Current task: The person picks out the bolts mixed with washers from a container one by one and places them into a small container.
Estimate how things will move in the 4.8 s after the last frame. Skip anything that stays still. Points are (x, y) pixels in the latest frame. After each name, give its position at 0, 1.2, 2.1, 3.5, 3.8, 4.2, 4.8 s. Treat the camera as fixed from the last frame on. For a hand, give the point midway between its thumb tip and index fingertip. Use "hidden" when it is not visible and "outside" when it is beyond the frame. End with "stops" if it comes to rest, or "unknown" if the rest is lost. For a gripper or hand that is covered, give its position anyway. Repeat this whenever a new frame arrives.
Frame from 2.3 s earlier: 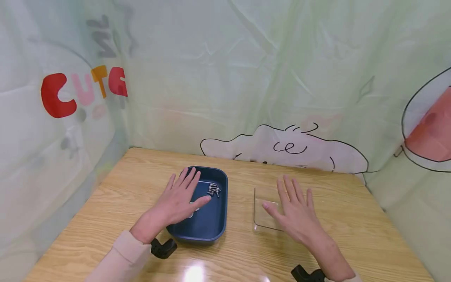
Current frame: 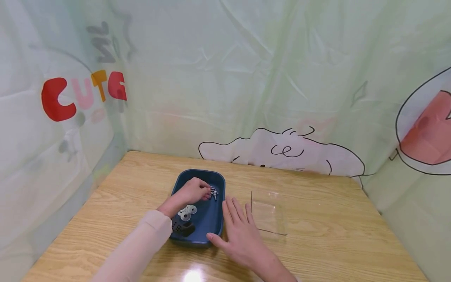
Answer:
small silver bolt: hidden (219, 198) (220, 202) (223, 191) (230, 192) (238, 192) (249, 193)
left hand: (221, 190) (229, 194) (231, 197) (235, 187) (241, 187) (249, 188) (262, 189)

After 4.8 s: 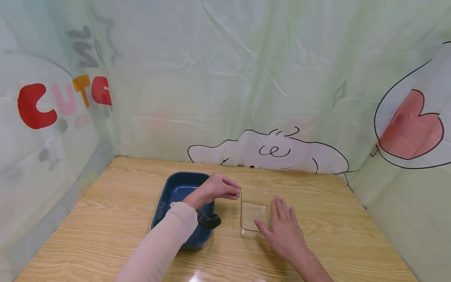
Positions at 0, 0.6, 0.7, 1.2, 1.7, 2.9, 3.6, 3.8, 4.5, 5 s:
small silver bolt: (238, 194) (246, 200) (246, 200) (254, 204) (258, 219) stops
left hand: (251, 190) (259, 194) (260, 195) (267, 200) (269, 203) (254, 191) (237, 184) (232, 182) (214, 182) (207, 185)
right hand: (275, 209) (275, 212) (274, 211) (274, 212) (274, 212) (268, 206) (249, 205) (241, 206) (223, 213) unknown

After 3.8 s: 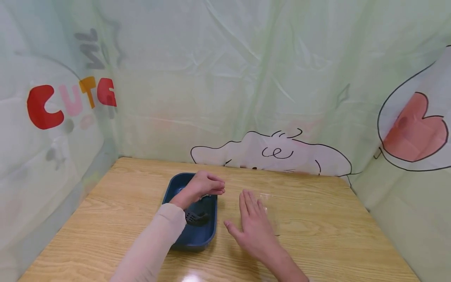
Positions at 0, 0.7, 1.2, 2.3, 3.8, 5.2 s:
left hand: (235, 183) (217, 183) (210, 186) (210, 193) (221, 197) (222, 194)
right hand: (244, 207) (226, 213) unknown

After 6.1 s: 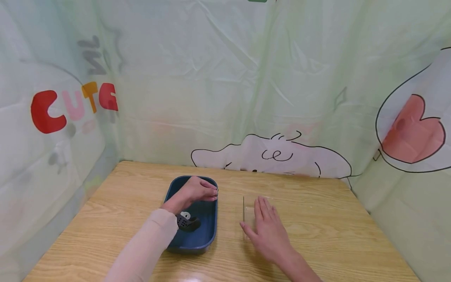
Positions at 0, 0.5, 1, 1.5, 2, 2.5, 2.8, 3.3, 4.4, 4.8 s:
small silver bolt: (216, 191) (228, 193) (241, 198) (255, 201) (262, 207) (264, 220) stops
left hand: (228, 191) (238, 192) (252, 197) (266, 201) (272, 206) (273, 207) (270, 204) (264, 198) (238, 186) (229, 185)
right hand: (259, 210) (273, 212) unknown

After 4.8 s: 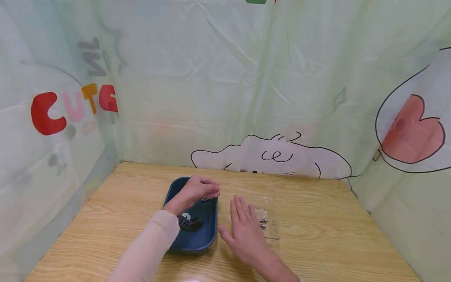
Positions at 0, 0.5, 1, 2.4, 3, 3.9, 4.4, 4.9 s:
left hand: (229, 185) (219, 187) (216, 191) (219, 195) (221, 199) (223, 201) (223, 200) (224, 195)

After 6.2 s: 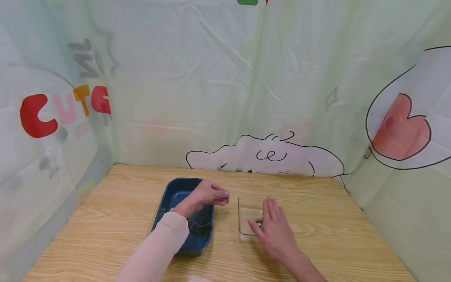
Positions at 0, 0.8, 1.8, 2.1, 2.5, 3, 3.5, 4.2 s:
small silver bolt: (228, 199) (245, 205) (259, 213) stops
left hand: (239, 193) (256, 200) (269, 207) (268, 207) (264, 202) (256, 198) (242, 190) (222, 185)

